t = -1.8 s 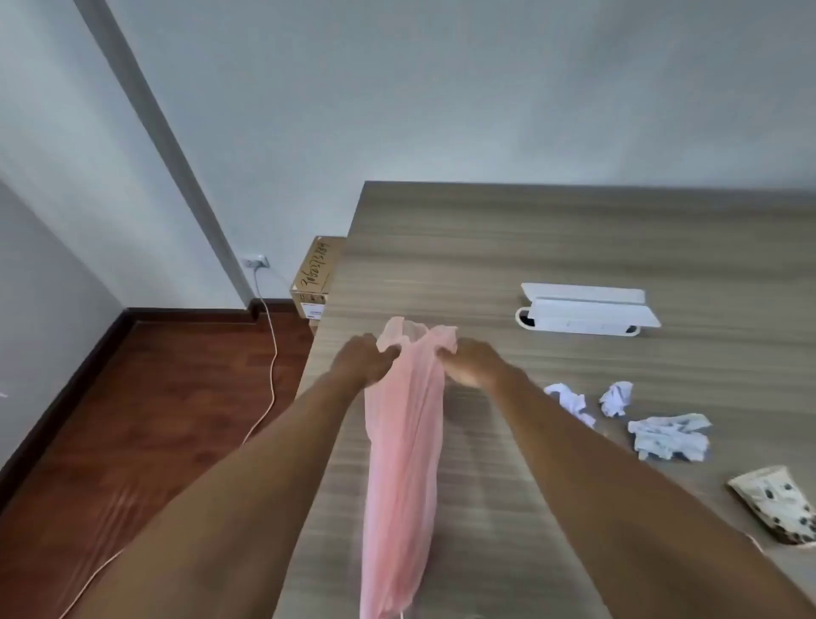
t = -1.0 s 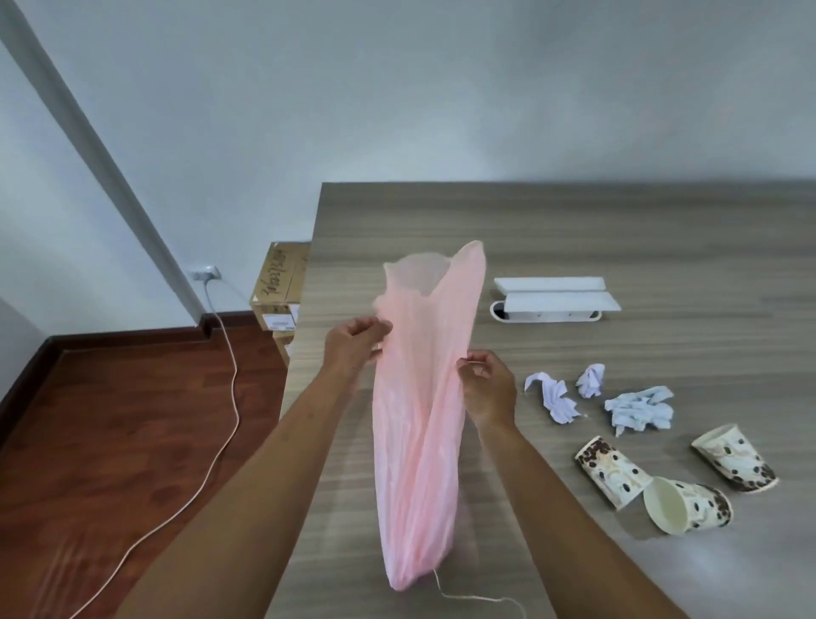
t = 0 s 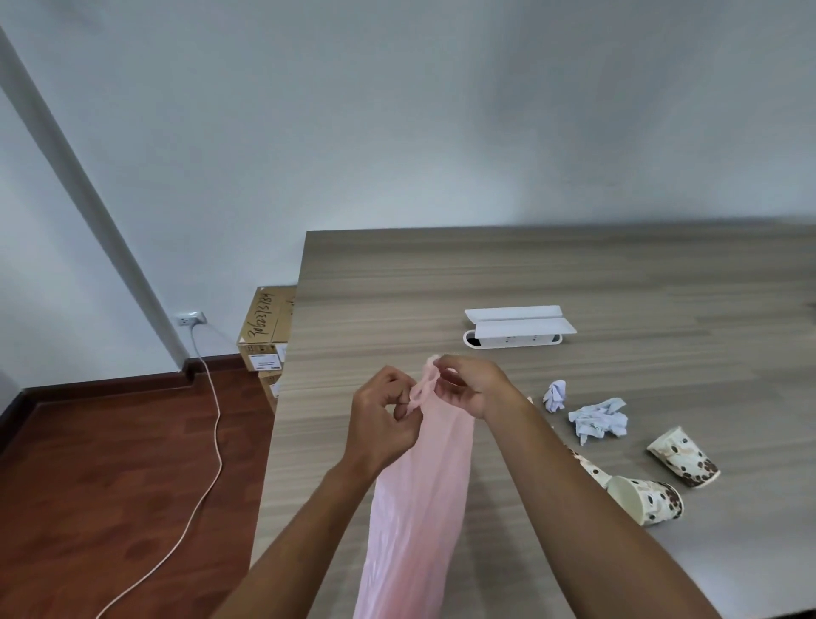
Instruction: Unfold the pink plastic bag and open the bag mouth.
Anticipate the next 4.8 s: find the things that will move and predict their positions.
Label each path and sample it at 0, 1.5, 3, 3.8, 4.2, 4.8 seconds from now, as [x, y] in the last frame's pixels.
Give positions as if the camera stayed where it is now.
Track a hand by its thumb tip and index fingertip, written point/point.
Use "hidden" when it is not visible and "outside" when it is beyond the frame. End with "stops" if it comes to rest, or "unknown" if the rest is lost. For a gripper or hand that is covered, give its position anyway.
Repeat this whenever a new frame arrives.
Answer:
pink plastic bag: [418, 498] [438, 424] [412, 311] [414, 349] [407, 381] [408, 397]
left hand: [408, 407]/[396, 415] [421, 337]/[417, 340] [346, 262]/[350, 270] [363, 278]/[362, 276] [349, 285]/[354, 298] [309, 281]/[329, 285]
right hand: [431, 367]/[435, 368] [441, 359]/[445, 343] [473, 294]/[498, 281] [486, 307]/[495, 283] [499, 317]/[484, 313] [505, 363]/[491, 328]

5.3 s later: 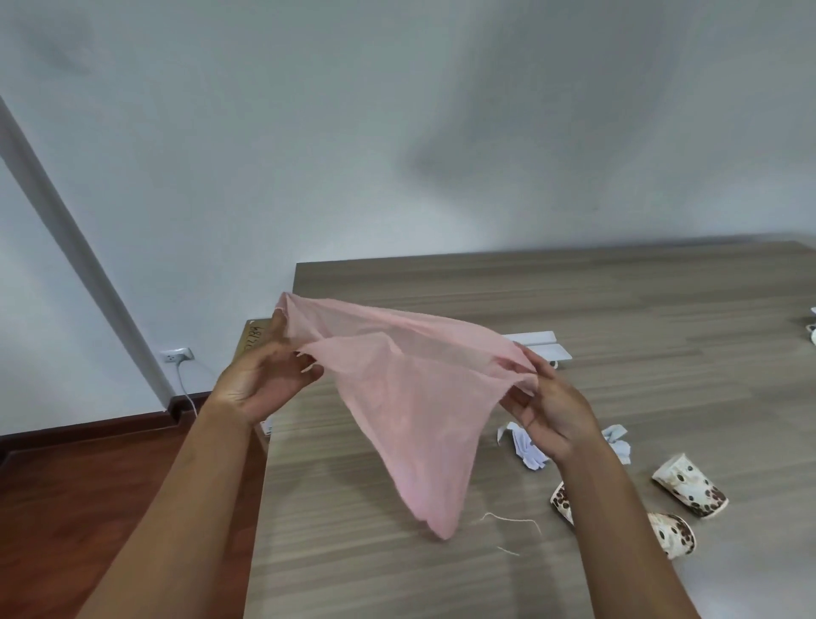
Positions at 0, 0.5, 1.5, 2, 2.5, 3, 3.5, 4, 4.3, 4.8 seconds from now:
pink plastic bag: [414, 396] [422, 383] [425, 396] [434, 410] [409, 419] [403, 443] [379, 465] [394, 412] [393, 388] [392, 463]
left hand: [306, 343]/[304, 306] [340, 371]/[338, 390] [315, 343]/[325, 345] [378, 345]/[365, 326] [366, 322]/[364, 332] [373, 350]/[370, 343] [353, 352]/[357, 351] [257, 337]/[265, 333] [232, 353]/[236, 347] [380, 437]/[364, 399]
right hand: [509, 377]/[508, 348] [512, 364]/[504, 357] [508, 390]/[527, 390] [502, 400]/[522, 392] [502, 379]/[488, 379] [499, 397]/[485, 402] [444, 414]/[494, 376] [524, 405]/[525, 398] [540, 399]/[534, 390] [499, 395]/[508, 395]

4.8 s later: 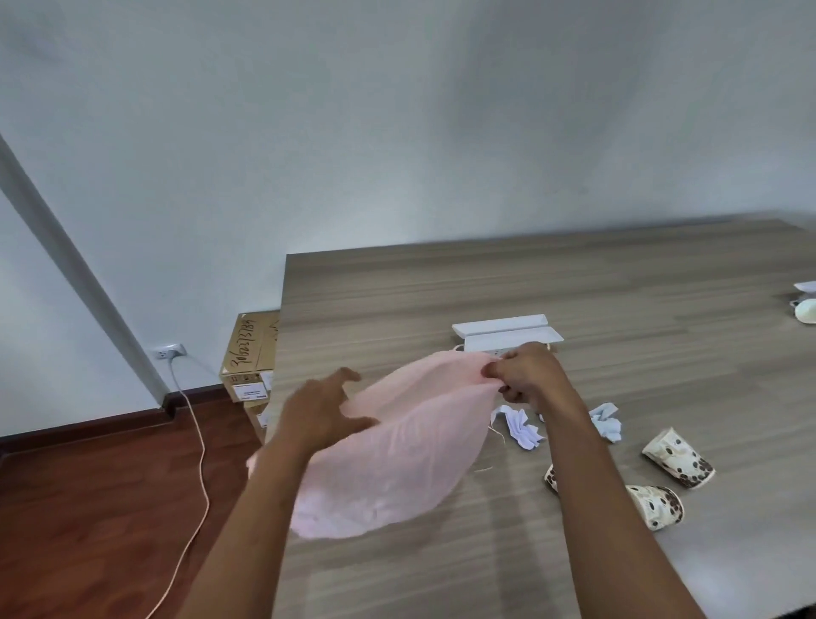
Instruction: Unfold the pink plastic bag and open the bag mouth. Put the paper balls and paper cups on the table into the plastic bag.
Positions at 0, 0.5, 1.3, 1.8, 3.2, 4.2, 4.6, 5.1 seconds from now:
pink plastic bag: [389, 447] [385, 424] [349, 415] [372, 412] [441, 486] [523, 502] [538, 516] [522, 516]
patterned paper cup: [551, 479] [551, 479] [551, 479] [551, 479] [551, 479] [583, 469] [478, 504] hidden
left hand: [375, 422]/[358, 385] [277, 345]/[276, 353] [212, 373]/[209, 371] [251, 438]/[244, 414] [368, 436]/[352, 412] [454, 438]/[449, 452] [469, 451]/[468, 458] [452, 446]/[454, 446]
right hand: [492, 377]/[501, 376] [519, 370]/[513, 367] [489, 399]/[487, 392] [528, 347]/[510, 344] [510, 421]/[516, 408] [594, 485]/[579, 446] [498, 500]/[498, 505] [553, 427]/[550, 433]

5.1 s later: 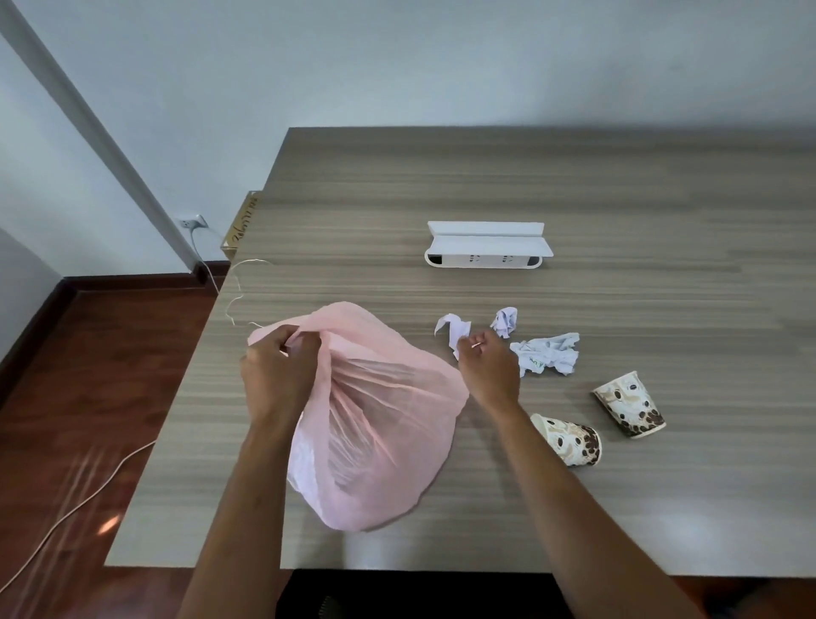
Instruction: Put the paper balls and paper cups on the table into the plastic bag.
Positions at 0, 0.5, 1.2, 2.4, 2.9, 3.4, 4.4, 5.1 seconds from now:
pink plastic bag: [370, 415] [363, 403] [373, 414] [409, 408] [395, 414] [404, 414] [429, 408] [414, 414]
crumpled white paper ball: [455, 332] [449, 331] [427, 406] [389, 437] stops
crumpled white paper ball: [505, 322] [505, 322] [505, 322] [482, 330] [446, 413] [418, 381] stops
crumpled white paper ball: [532, 355] [532, 355] [532, 355] [532, 355] [532, 355] [532, 355] [544, 326] [400, 386]
left hand: [307, 333]/[315, 334] [318, 332]/[328, 340] [319, 331]/[323, 331] [366, 330]/[377, 329] [343, 328]/[351, 331] [371, 333]/[379, 327] [401, 324]/[409, 329] [373, 325]/[378, 324]
right hand: [465, 341]/[464, 347] [449, 356]/[445, 358] [437, 399]/[442, 395] [490, 340]/[476, 328] [448, 414]/[437, 392] [462, 358]/[463, 370] [534, 333]/[543, 326] [385, 394]/[394, 385]

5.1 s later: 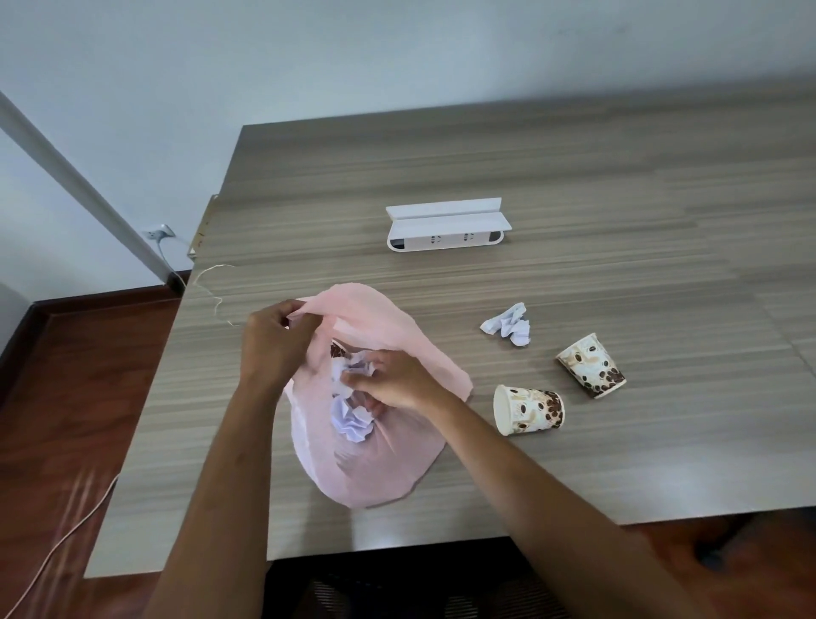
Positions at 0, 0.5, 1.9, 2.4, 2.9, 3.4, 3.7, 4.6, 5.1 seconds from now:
pink plastic bag: [370, 396] [379, 394] [364, 384] [371, 310] [397, 332] [431, 347] [437, 344] [455, 352] [461, 353]
patterned paper cup: [339, 351] hidden [329, 354] [401, 342] [401, 362] [408, 361] [409, 362] [418, 361] [427, 359]
patterned paper cup: [528, 410] [528, 410] [528, 410] [528, 410] [528, 410] [542, 420] [629, 408] [395, 331] [421, 331]
crumpled white paper ball: [351, 420] [351, 420] [352, 419] [444, 347] [432, 375] [427, 394] [428, 394] [434, 395] [441, 394]
crumpled white paper ball: [356, 370] [361, 387] [375, 394] [436, 330] [446, 362] [455, 373] [456, 373] [465, 379] [474, 380]
crumpled white paper ball: [509, 324] hidden [370, 369] [449, 304] [459, 351] [475, 367] [475, 368] [481, 372] [492, 375]
left hand: [319, 312]/[325, 311] [348, 307]/[353, 308] [288, 299]/[301, 296] [248, 261]/[251, 278] [292, 283]/[301, 294] [316, 273]/[327, 277] [326, 263]/[336, 257] [355, 268]/[362, 258] [393, 266]/[396, 259]
right hand: [341, 379]/[353, 370] [474, 312]/[475, 297] [460, 371]/[463, 363] [499, 220]/[491, 233] [506, 304]/[504, 271] [550, 459]/[535, 413] [632, 440]/[646, 426] [524, 275]/[532, 287] [572, 376]/[606, 357]

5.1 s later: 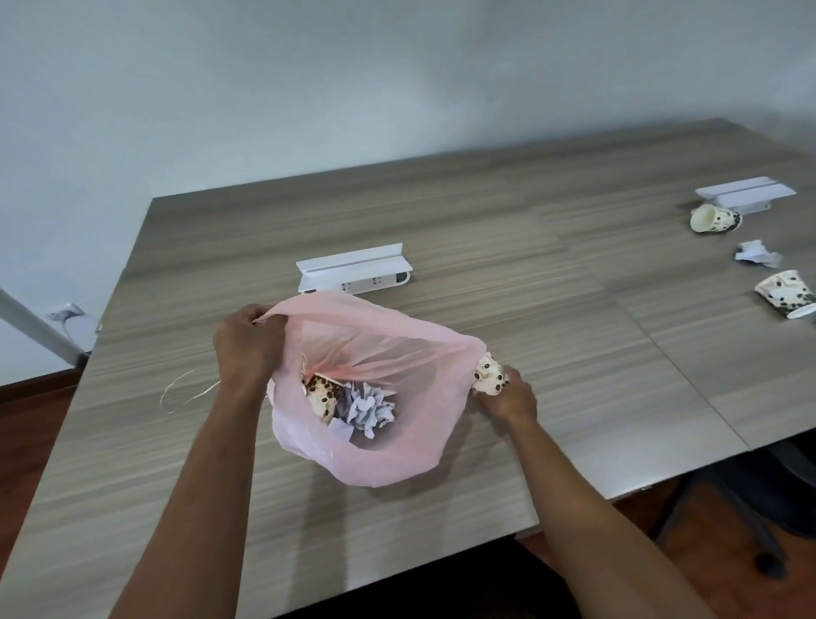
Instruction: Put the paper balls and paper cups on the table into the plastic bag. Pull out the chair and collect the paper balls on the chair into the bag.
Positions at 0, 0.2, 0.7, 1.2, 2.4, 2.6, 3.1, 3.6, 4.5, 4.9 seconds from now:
pink plastic bag: [370, 389] [368, 389] [364, 384] [367, 386] [352, 392] [339, 387] stops
patterned paper cup: [306, 373] [304, 370] [291, 371] [279, 373] hidden hidden hidden hidden hidden hidden
patterned paper cup: [490, 375] [487, 385] [463, 287] [335, 357] [324, 373] [332, 380] [332, 380] hidden hidden hidden
crumpled white paper ball: [365, 411] [365, 410] [362, 410] [356, 419] [303, 454] [290, 463] hidden hidden hidden hidden
black mesh office chair: [465, 587] [465, 587] [465, 587] [465, 587] [465, 587] [465, 587] outside outside outside outside
left hand: [277, 317]/[282, 310] [272, 316]/[278, 308] [254, 312]/[261, 307] [244, 317]/[254, 311] [289, 422]/[228, 350] [268, 507]/[221, 417] outside outside unknown
right hand: [471, 394]/[500, 372] [476, 402]/[500, 391] [476, 297]/[472, 291] [332, 363]/[348, 374] [411, 479]/[416, 473] [434, 560]/[462, 542] outside outside unknown

